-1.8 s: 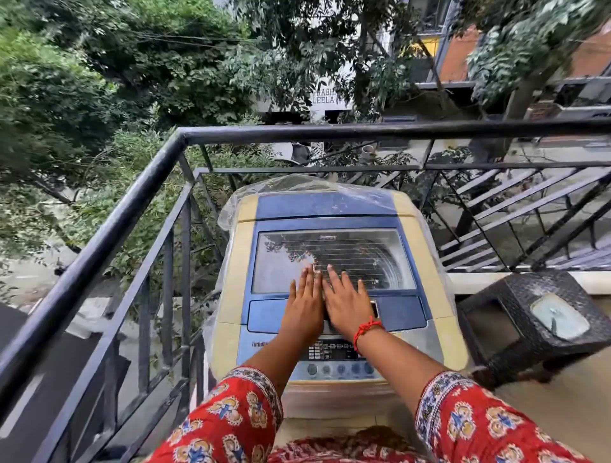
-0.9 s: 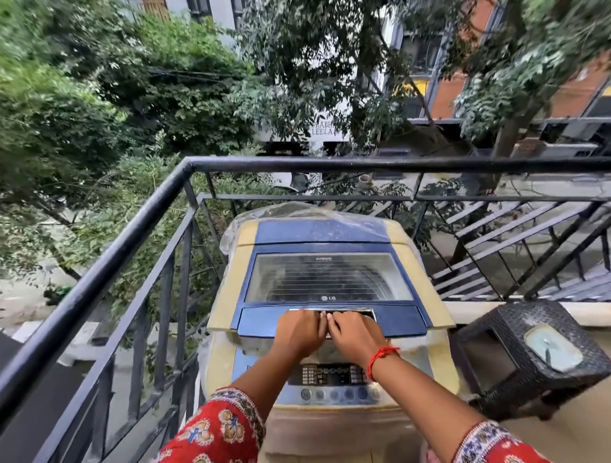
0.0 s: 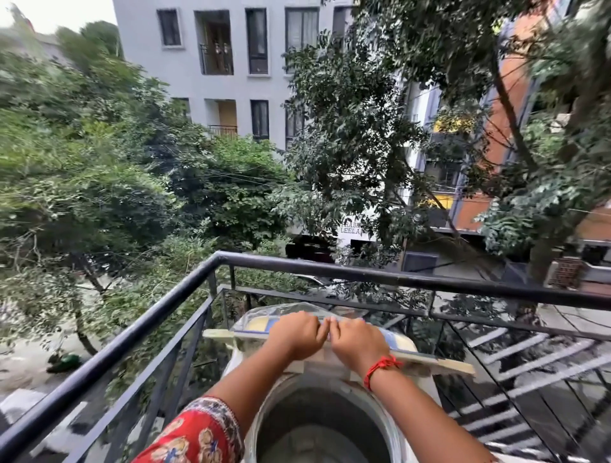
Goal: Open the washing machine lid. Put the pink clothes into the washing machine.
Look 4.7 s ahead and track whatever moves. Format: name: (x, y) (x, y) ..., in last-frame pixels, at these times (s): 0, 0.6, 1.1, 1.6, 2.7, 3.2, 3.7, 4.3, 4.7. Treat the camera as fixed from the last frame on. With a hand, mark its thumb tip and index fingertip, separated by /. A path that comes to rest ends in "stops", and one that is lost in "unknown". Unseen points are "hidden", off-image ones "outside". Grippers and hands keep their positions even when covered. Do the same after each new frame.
washing machine lid: (336, 347) (331, 314) (327, 300) (324, 298) (322, 313) stops
left hand: (330, 314)/(310, 332) (334, 258)/(318, 271) (332, 241)/(318, 255) (334, 240)/(320, 252) (423, 293)/(435, 260) outside outside outside outside
right hand: (330, 315)/(338, 328) (335, 256)/(342, 271) (336, 239)/(342, 259) (334, 235)/(339, 253) (431, 288)/(446, 266) outside outside outside outside

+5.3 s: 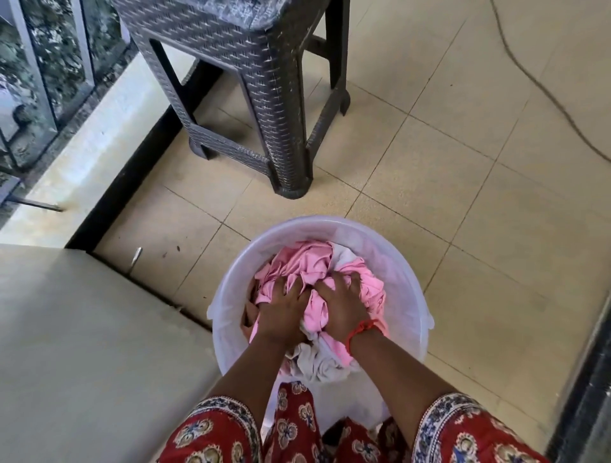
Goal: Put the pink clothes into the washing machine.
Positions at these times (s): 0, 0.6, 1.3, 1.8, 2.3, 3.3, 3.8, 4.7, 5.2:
bundle of pink and pale clothes: (318, 307) (326, 344) hidden hidden hidden hidden hidden hidden hidden
left hand: (308, 335)/(310, 284) (291, 395)/(303, 353) unknown
right hand: (322, 316)/(313, 280) (352, 366)/(324, 312) unknown

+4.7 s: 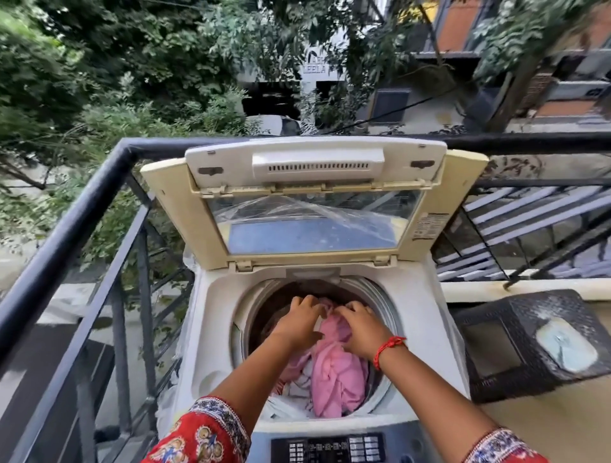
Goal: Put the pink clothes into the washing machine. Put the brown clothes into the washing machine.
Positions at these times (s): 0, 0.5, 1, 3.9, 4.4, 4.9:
left hand: (320, 333)/(323, 314) (413, 379)/(413, 355) outside outside unknown
right hand: (338, 344)/(333, 307) (403, 397)/(416, 358) outside unknown

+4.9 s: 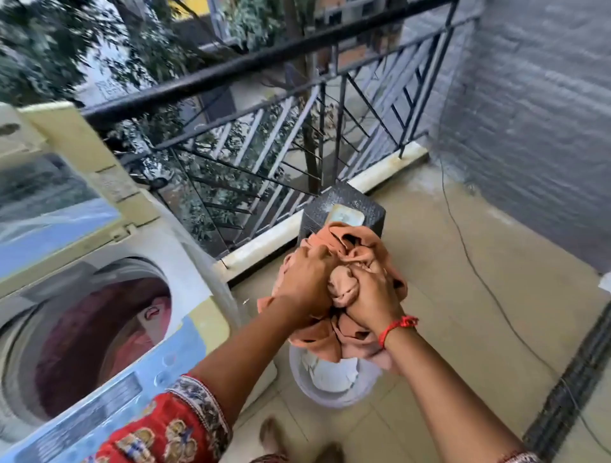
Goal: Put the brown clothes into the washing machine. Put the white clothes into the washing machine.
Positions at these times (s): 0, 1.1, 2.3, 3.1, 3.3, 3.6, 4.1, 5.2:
brown clothes: (339, 291) outside (98, 353) (113, 358) stops
left hand: (335, 297)/(333, 270) outside (53, 345)/(55, 321) (264, 322)/(270, 278) (326, 336)/(327, 297) (351, 342)/(350, 307) (330, 350)/(334, 320) (328, 369)/(328, 349)
right hand: (340, 291)/(342, 266) outside (62, 336)/(70, 312) (267, 328)/(270, 289) (319, 343)/(326, 306) (341, 349)/(350, 317) (333, 355)/(342, 326) (326, 376)/(329, 354)

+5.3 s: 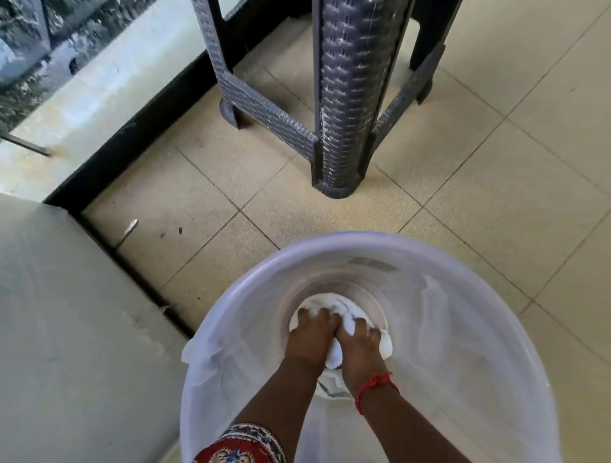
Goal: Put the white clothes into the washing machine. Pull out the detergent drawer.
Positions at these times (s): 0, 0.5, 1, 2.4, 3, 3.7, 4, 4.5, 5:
white cloth: (338, 334) (373, 313) hidden hidden hidden hidden hidden hidden hidden
left hand: (333, 342)/(338, 312) (358, 341)/(364, 268) unknown
right hand: (339, 373)/(337, 336) (376, 367)/(360, 270) unknown

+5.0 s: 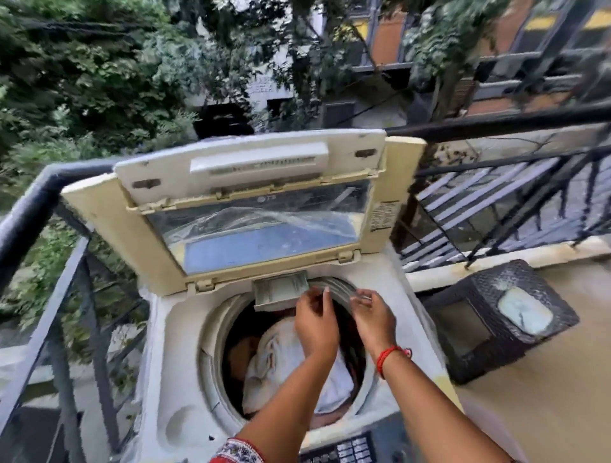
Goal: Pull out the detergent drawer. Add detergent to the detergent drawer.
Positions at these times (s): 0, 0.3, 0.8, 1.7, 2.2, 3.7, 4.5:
square detergent dish: (525, 310) (525, 310) (525, 310) (524, 316) (525, 304) (285, 320) (260, 318)
small detergent spoon: (522, 316) (522, 316) (522, 316) (522, 316) (528, 307) (282, 316) (291, 314)
left hand: (325, 289)/(321, 292) (472, 285)/(468, 286) (558, 306)/(549, 308) (509, 304)/(504, 304) (508, 297)/(507, 296) (251, 339)/(261, 341) (226, 345)/(230, 336)
right hand: (351, 301)/(354, 295) (474, 313)/(478, 304) (593, 340)/(595, 335) (537, 329)/(545, 335) (546, 322)/(553, 322) (306, 343)/(297, 334) (316, 336)/(302, 334)

